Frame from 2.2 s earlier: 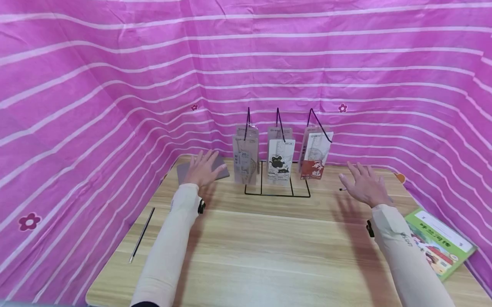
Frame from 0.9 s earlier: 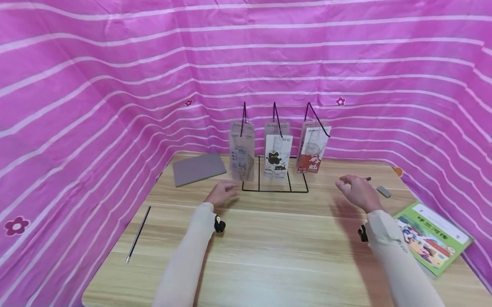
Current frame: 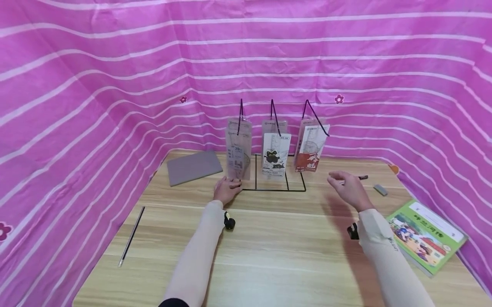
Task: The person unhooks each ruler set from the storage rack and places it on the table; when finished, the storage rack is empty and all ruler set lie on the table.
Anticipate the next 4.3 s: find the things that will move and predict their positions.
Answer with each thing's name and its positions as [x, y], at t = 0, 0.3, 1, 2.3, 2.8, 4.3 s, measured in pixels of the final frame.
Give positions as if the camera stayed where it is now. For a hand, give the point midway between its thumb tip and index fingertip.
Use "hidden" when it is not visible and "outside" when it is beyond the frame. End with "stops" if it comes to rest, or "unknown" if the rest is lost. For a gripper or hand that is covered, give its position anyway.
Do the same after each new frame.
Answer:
red and white ruler set: [311, 148] [311, 148] [311, 148] [313, 155] [319, 161] [329, 183]
right hand: [329, 176] [326, 171] [325, 147] [321, 144] [327, 149] [338, 169]

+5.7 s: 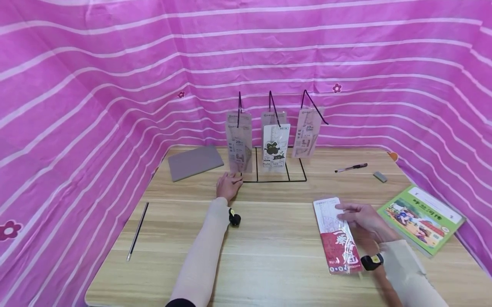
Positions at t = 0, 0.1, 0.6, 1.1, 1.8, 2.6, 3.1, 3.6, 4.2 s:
pink ruler set: [307, 131] [307, 131] [307, 131] [307, 131] [307, 131] [304, 131] [305, 135] [308, 141] [314, 151]
right hand: [334, 214] [335, 216] [335, 219] [335, 183] [322, 133] [314, 127] [313, 128] [317, 132] [323, 139]

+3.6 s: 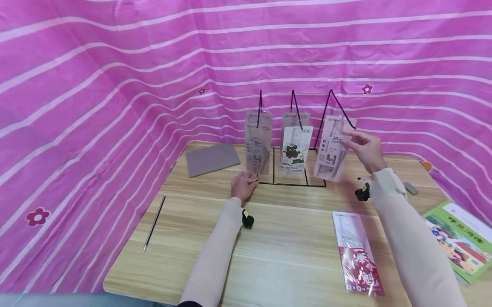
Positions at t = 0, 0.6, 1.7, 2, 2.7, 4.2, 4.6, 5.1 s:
pink ruler set: [334, 148] [340, 158] [348, 174] [346, 183] [321, 228] [321, 240] stops
right hand: [342, 136] [349, 144] [357, 159] [354, 167] [322, 207] [326, 215] [335, 221] [335, 221]

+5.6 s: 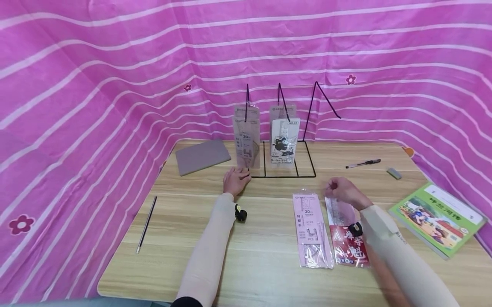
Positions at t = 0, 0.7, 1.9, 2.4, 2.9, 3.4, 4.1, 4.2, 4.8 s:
white ruler set with black cats: [284, 142] [285, 142] [286, 153] [288, 158] [289, 162] [287, 185] [280, 222] [279, 224] [279, 227]
right hand: [322, 193] [296, 140] [291, 140] [293, 144] [296, 148] [291, 165] [281, 200] [280, 203] [280, 208]

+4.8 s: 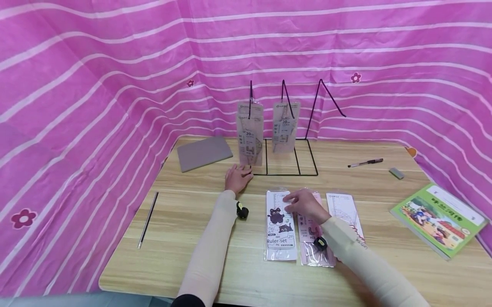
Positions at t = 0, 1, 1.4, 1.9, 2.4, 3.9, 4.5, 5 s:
gray translucent ruler set: [285, 128] [285, 128] [285, 128] [285, 128] [285, 128] [288, 142] [291, 152] [294, 160]
right hand: [282, 206] [317, 165] [314, 169] [312, 157] [297, 130] [295, 127] [298, 137] [301, 144]

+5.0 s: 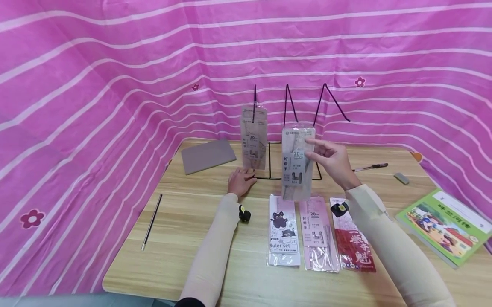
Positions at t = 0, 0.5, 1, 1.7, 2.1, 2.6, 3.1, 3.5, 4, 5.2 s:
gray translucent ruler set: [298, 164] [278, 200] [264, 223] [254, 227] stops
gray translucent ruler set: [254, 142] [254, 142] [254, 142] [254, 142] [254, 142] [254, 142] [254, 142] [254, 142] [254, 143] [252, 152]
left hand: [253, 176] [253, 176] [252, 176] [253, 176] [253, 176] [251, 175] [239, 164] [238, 141] [242, 134] [243, 138]
right hand: [304, 148] [282, 177] [267, 199] [258, 208] [267, 195] [314, 170] stops

